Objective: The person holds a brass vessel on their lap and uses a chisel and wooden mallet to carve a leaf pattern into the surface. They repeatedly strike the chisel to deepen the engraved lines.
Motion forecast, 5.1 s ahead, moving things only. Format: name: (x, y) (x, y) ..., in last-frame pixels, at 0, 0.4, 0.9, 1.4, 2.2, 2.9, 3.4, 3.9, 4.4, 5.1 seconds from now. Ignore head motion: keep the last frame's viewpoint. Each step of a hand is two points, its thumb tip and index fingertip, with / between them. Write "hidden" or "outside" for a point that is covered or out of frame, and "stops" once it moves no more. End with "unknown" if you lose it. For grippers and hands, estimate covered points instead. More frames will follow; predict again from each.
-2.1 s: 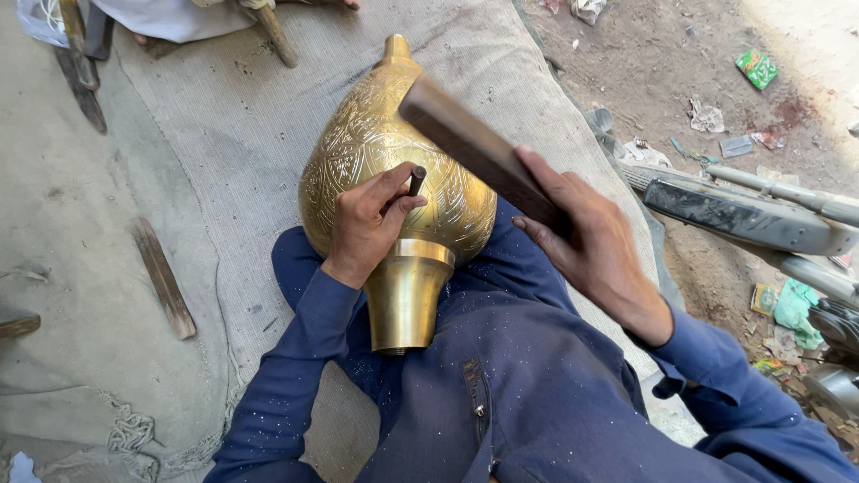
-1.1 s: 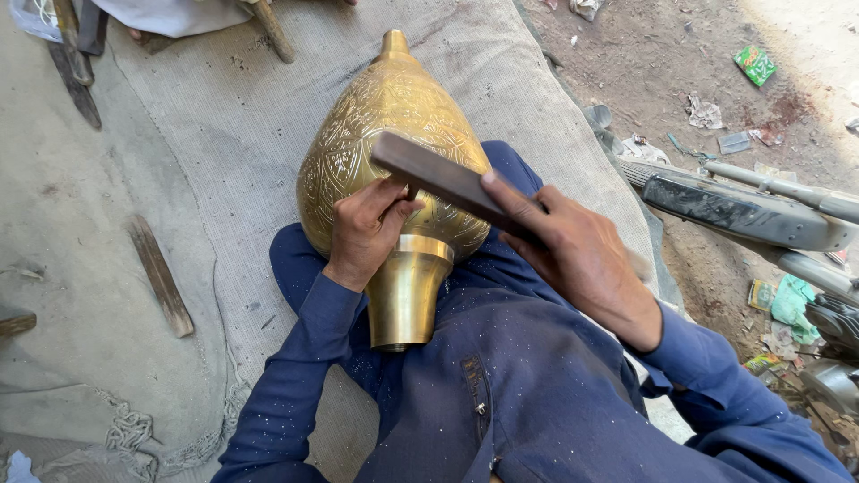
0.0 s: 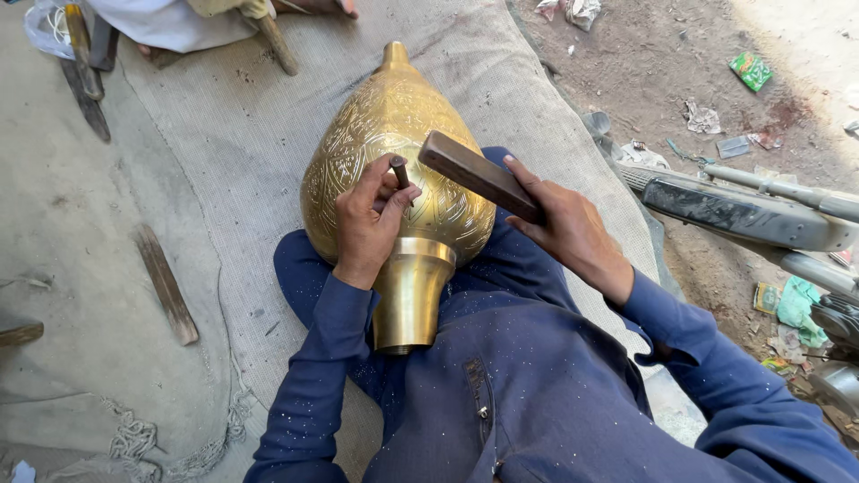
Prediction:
dark wooden mallet stick: (494, 184) (519, 154) (517, 155) (518, 151) (512, 140) (532, 147) (534, 155) (564, 179) (561, 178) (580, 172)
small metal chisel: (403, 178) (408, 179) (407, 181) (407, 182) (404, 198) (403, 178) (402, 190) (401, 192) (398, 194) (394, 181)
left hand: (416, 189)/(401, 158) (421, 188)/(406, 155) (421, 191)/(407, 160) (421, 195)/(406, 163) (420, 204)/(402, 179) (417, 191)/(402, 153) (419, 193)/(405, 177) (415, 198)/(395, 165) (414, 199)/(391, 169) (411, 190)/(387, 156)
right hand: (508, 225)/(507, 153) (532, 185)/(516, 130) (525, 197)/(504, 127) (524, 198)/(508, 118) (524, 188)/(515, 99) (528, 176)/(518, 112) (520, 167)/(476, 122) (544, 188)/(494, 144) (527, 215)/(487, 147) (543, 198)/(509, 140)

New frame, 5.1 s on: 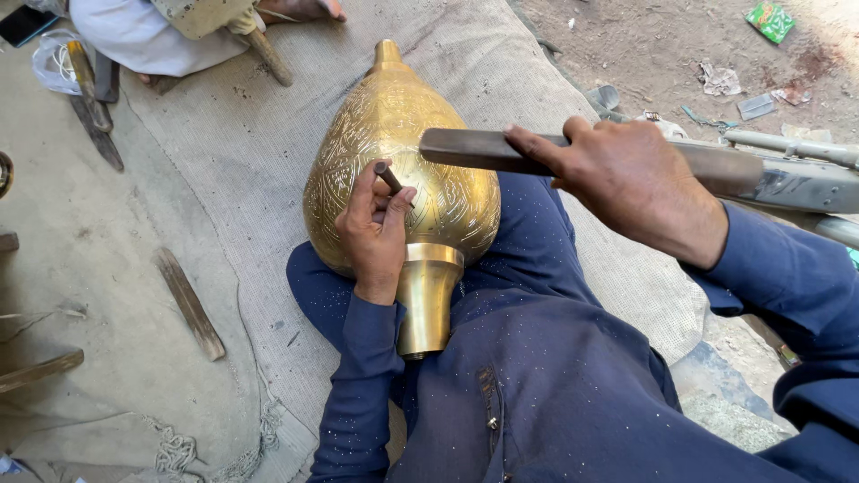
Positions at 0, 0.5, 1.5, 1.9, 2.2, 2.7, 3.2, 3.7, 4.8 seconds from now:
dark wooden mallet stick: (584, 158) (557, 152) (568, 163) (530, 118) (516, 132) (513, 134) (485, 152) (526, 112) (561, 143)
right hand: (548, 188)/(506, 133) (526, 173)/(464, 129) (530, 202)/(480, 133) (520, 162)/(486, 71) (497, 172)/(448, 105) (497, 172)/(444, 107) (486, 193)/(437, 123) (500, 154)/(464, 74) (514, 172)/(458, 113)

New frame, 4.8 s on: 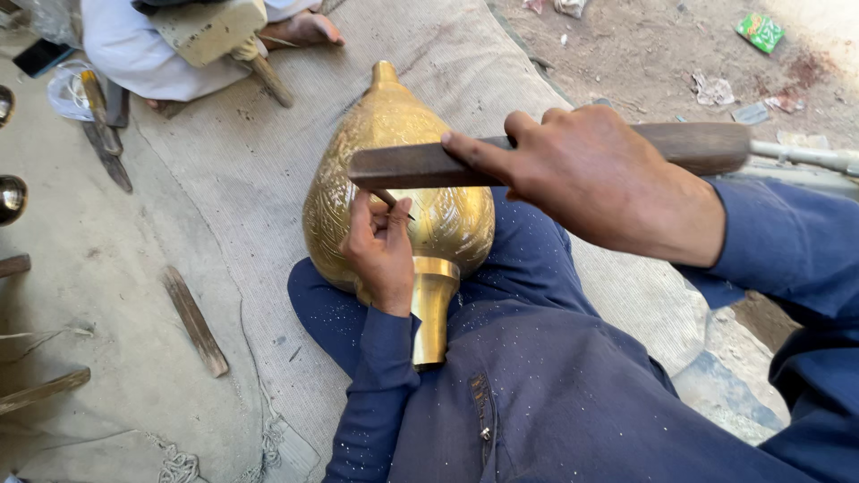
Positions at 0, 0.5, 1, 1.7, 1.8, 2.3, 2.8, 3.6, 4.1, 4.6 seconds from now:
dark wooden mallet stick: (548, 157) (555, 161) (469, 113) (481, 118) (475, 113) (476, 132) (476, 145) (449, 103) (466, 135) (531, 140)
left hand: (409, 205)/(382, 186) (407, 203)/(374, 183) (403, 193)/(375, 168) (402, 199)/(370, 175) (401, 199)/(371, 173) (406, 196)/(373, 174) (409, 198)/(375, 179) (404, 191)/(366, 167) (406, 197)/(369, 177) (410, 197)/(373, 177)
right hand: (504, 186)/(448, 131) (513, 206)/(453, 145) (481, 151)/(429, 69) (475, 164)/(421, 73) (473, 159)/(426, 54) (472, 178)/(420, 104) (482, 201)/(423, 112) (461, 140)/(404, 56) (465, 168)/(399, 92) (500, 189)/(442, 120)

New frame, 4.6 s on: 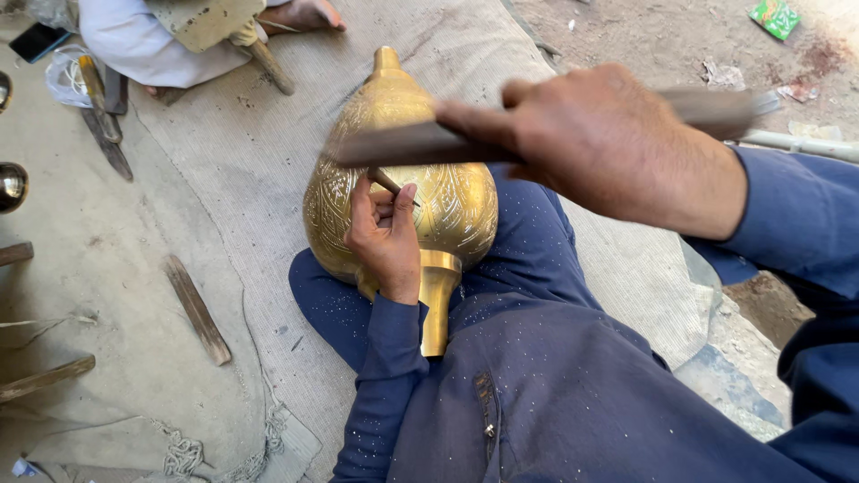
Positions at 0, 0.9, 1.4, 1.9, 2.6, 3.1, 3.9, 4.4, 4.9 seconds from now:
dark wooden mallet stick: (537, 131) (488, 108) (546, 103) (431, 103) (548, 196) (557, 149) (502, 83) (532, 197) (539, 170)
small metal chisel: (393, 188) (394, 180) (388, 181) (391, 178) (304, 247) (375, 169) (403, 156) (443, 168) (428, 158)
left hand: (412, 189)/(375, 167) (413, 181)/(376, 160) (406, 180)/(365, 156) (410, 180)/(370, 156) (316, 239)/(291, 234) (391, 170)/(352, 145) (416, 166)/(398, 124) (439, 187)/(459, 149) (433, 175)/(440, 133)
right hand: (504, 181)/(446, 110) (469, 149)/(405, 72) (508, 156)/(447, 82) (445, 155)/(374, 58) (514, 215)/(527, 200) (534, 184)/(547, 134) (519, 136)/(487, 60) (535, 232)/(563, 175) (535, 201)/(562, 135)

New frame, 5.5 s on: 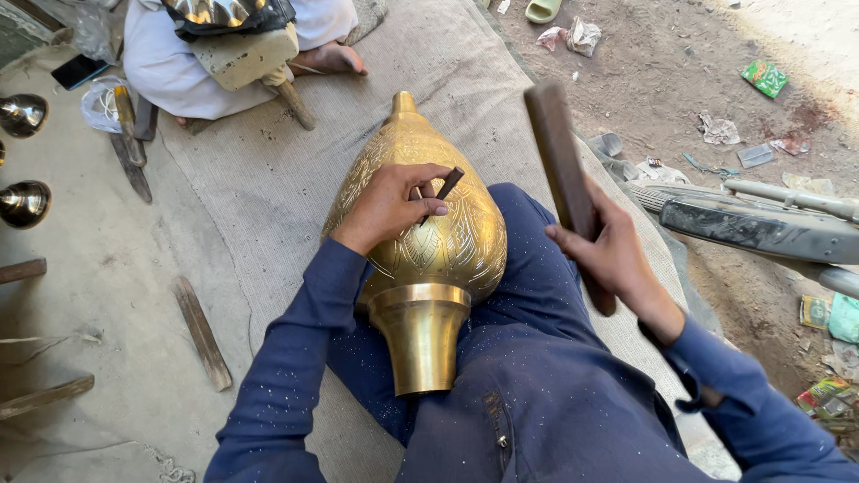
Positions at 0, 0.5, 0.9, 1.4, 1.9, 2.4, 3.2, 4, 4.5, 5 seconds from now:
dark wooden mallet stick: (570, 195) (551, 260) (548, 257) (555, 242) (548, 176) (504, 103) (524, 99) (513, 110) (484, 107) (472, 98)
small metal chisel: (442, 193) (460, 215) (455, 203) (455, 204) (431, 182) (403, 183) (386, 197) (408, 191) (399, 194) (392, 195)
left hand: (445, 210)/(451, 172) (449, 234)/(476, 204) (451, 220)/(473, 187) (448, 222)/(471, 189) (435, 201)/(435, 161) (418, 192)/(402, 161) (404, 194)/(366, 176) (422, 198)/(401, 160) (415, 200)/(386, 170) (409, 194)/(372, 174)
right hand: (546, 240)/(559, 174) (549, 293)/(571, 238) (545, 287)/(566, 233) (540, 271)/(574, 219) (540, 216)/(539, 151) (513, 160)/(478, 99) (478, 142)/(407, 95) (513, 148)/(469, 75) (508, 156)/(472, 105) (485, 131)/(428, 68)

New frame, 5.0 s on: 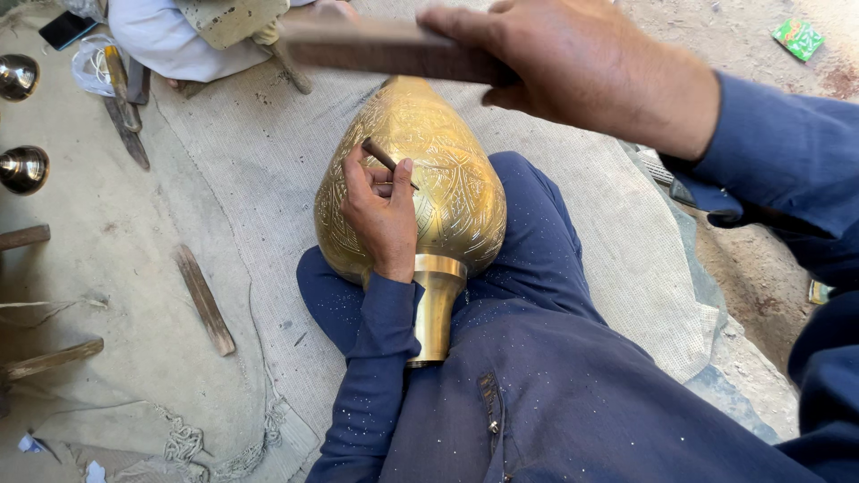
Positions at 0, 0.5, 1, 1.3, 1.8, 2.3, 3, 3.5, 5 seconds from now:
dark wooden mallet stick: (470, 58) (498, 65) (574, 99) (557, 116) (586, 199) (550, 241) (547, 218) (562, 163) (569, 110)
small metal chisel: (389, 164) (393, 160) (414, 154) (429, 154) (451, 171) (463, 186) (463, 179) (445, 159) (409, 155)
left hand: (407, 163)/(368, 141) (413, 163)/(373, 137) (429, 163)/(410, 124) (442, 170)/(431, 122) (451, 189)/(469, 148) (453, 205)/(483, 178) (449, 199)/(479, 167) (445, 180)/(457, 141) (425, 169)/(410, 129)
right hand: (483, 95)/(422, 23) (492, 114)/(435, 28) (543, 139)/(499, 70) (558, 173)/(540, 92) (550, 239)/(588, 167) (547, 266)/(571, 216) (537, 252)/(564, 200) (544, 209)/(565, 145) (531, 136)/(492, 79)

